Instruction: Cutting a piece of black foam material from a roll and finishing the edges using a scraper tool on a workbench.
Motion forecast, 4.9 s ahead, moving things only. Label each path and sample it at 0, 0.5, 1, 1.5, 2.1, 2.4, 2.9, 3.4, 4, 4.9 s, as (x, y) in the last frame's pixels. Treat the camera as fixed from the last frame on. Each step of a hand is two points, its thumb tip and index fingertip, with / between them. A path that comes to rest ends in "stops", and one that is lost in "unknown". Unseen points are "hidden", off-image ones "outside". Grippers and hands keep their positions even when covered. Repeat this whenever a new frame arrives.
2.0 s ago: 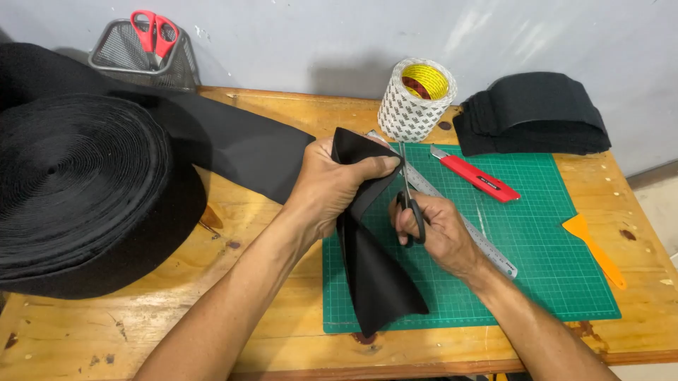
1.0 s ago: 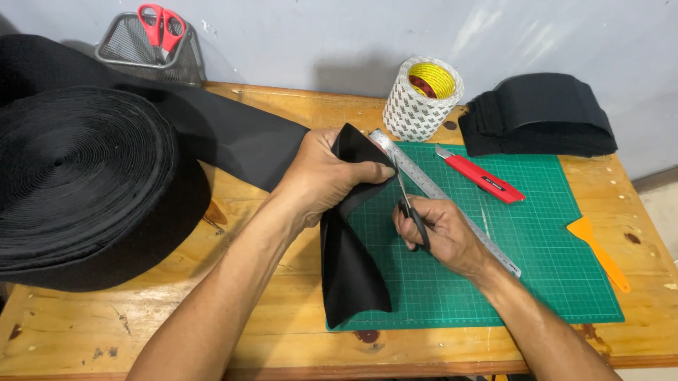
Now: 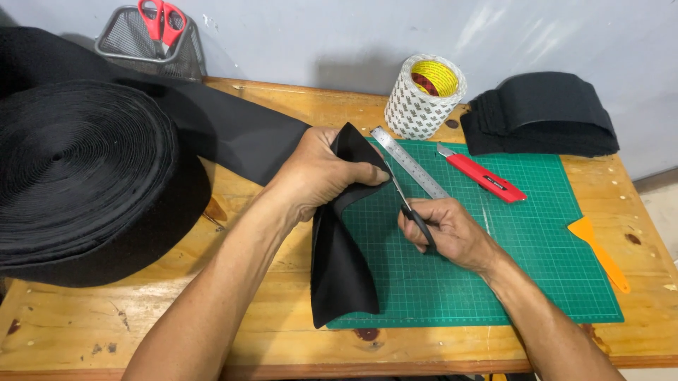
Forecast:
black fabric strip piece: (332, 228) (330, 228) (330, 230) (361, 232) (387, 229) (393, 233) stops
black-handled scissors: (407, 208) (407, 210) (413, 203) (454, 177) (439, 185) (428, 191) stops
left hand: (379, 175)/(375, 162) (381, 178)/(376, 163) (385, 181)/(379, 168) (405, 157)/(392, 161) (411, 151)/(399, 155) (417, 151)/(400, 154) (417, 153)/(402, 156) (416, 147)/(401, 153) (415, 144)/(399, 151) (416, 150)/(400, 152)
right hand: (397, 225)/(416, 248) (396, 228)/(417, 250) (404, 214)/(415, 240) (454, 178)/(430, 209) (431, 190)/(422, 217) (413, 200)/(413, 224) stops

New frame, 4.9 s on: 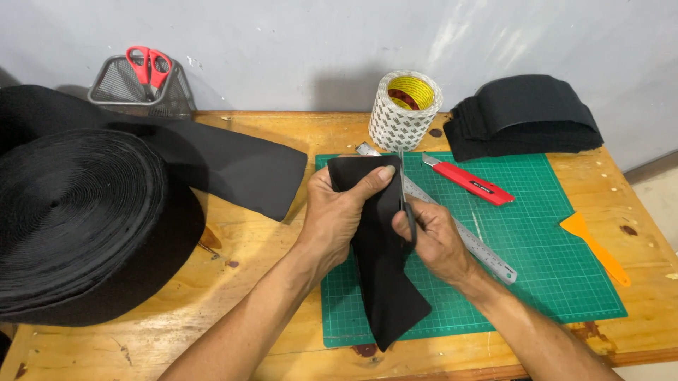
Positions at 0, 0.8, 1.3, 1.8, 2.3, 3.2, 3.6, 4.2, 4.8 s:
black fabric strip piece: (378, 248) (382, 248) (381, 246) (377, 245) (375, 244) (362, 239) (364, 251) (356, 278) (367, 273)
black-handled scissors: (405, 204) (406, 204) (406, 202) (404, 203) (404, 203) (423, 191) (447, 173) (437, 189) (415, 190)
left hand: (391, 165)/(376, 168) (390, 167)/(376, 172) (387, 169)/(375, 171) (387, 167)/(374, 169) (386, 168)/(375, 163) (379, 166)/(369, 164) (396, 188)/(382, 182) (408, 228)/(392, 211) (393, 205)/(405, 217)
right hand: (392, 212)/(401, 237) (392, 207)/(403, 235) (396, 205)/(407, 233) (392, 209)/(402, 238) (395, 212)/(400, 239) (414, 199)/(406, 222) (426, 191)/(422, 164) (414, 199)/(425, 174) (409, 216)/(417, 185)

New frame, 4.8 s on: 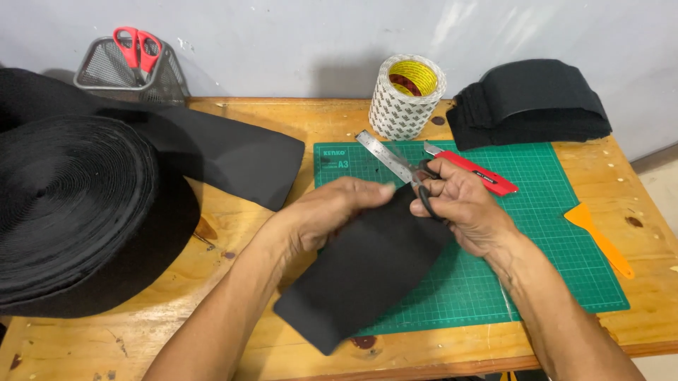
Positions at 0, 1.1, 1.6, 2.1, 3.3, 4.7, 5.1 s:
black fabric strip piece: (366, 265) (347, 212) (345, 183) (356, 185) (339, 166) (314, 146) (316, 147)
black-handled scissors: (416, 180) (439, 164) (427, 168) (448, 155) (439, 158) (404, 193) (405, 194)
left hand: (394, 195)/(405, 208) (421, 201)/(406, 178) (398, 177)/(398, 183) (416, 190)/(397, 173) (414, 175)/(395, 175) (386, 154)/(356, 155) (385, 155)/(355, 156)
right hand: (410, 207)/(419, 175) (418, 182)/(455, 158) (402, 191)/(432, 168) (423, 178)/(449, 158) (411, 187)/(441, 159) (393, 201)/(387, 222) (394, 206)/(388, 225)

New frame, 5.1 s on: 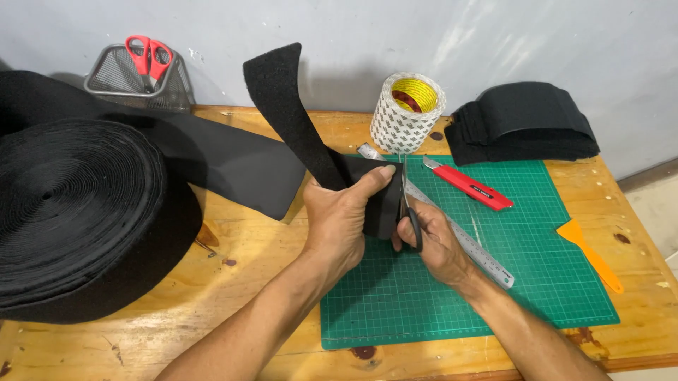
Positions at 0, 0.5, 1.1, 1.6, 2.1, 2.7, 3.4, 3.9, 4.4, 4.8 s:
black fabric strip piece: (323, 159) (324, 160) (323, 156) (334, 159) (335, 161) stops
right hand: (398, 217)/(391, 236) (393, 216)/(392, 239) (389, 217)/(390, 241) (388, 216)/(388, 240) (389, 217)/(388, 242) (389, 216)/(384, 241) (388, 218)/(389, 244) (389, 221)/(387, 245) (390, 220)/(389, 244) (385, 221)/(387, 243)

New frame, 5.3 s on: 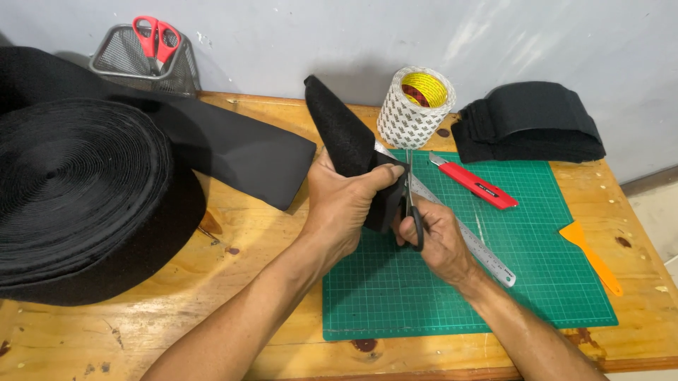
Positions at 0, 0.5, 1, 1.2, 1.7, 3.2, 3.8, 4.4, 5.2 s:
black-handled scissors: (410, 204) (411, 203) (410, 204) (409, 203) (409, 205) (401, 216) (401, 220) (400, 222) (425, 195)
left hand: (402, 168)/(370, 156) (399, 168)/(371, 156) (396, 167)/(367, 156) (398, 169)/(368, 156) (396, 170)/(368, 157) (374, 176)/(364, 154) (374, 181)/(365, 157) (374, 186)/(366, 159) (394, 155)/(367, 147)
right hand: (398, 218)/(397, 240) (401, 218)/(397, 238) (399, 218)/(393, 235) (399, 216)/(392, 234) (399, 222)/(397, 244) (397, 236)/(406, 261) (394, 240)/(410, 266) (393, 240)/(411, 269) (416, 207)/(407, 225)

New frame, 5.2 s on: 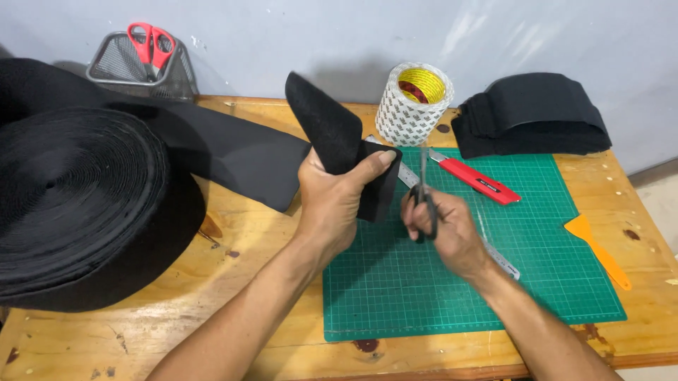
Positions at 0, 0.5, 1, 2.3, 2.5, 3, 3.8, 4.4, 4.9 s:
black-handled scissors: (423, 194) (409, 201) stops
right hand: (413, 206)/(406, 224) (394, 212)/(393, 234) (388, 213)/(391, 233) (399, 208)/(395, 231) (396, 207)/(393, 230) (399, 207)/(396, 234) (393, 208)/(397, 236) stops

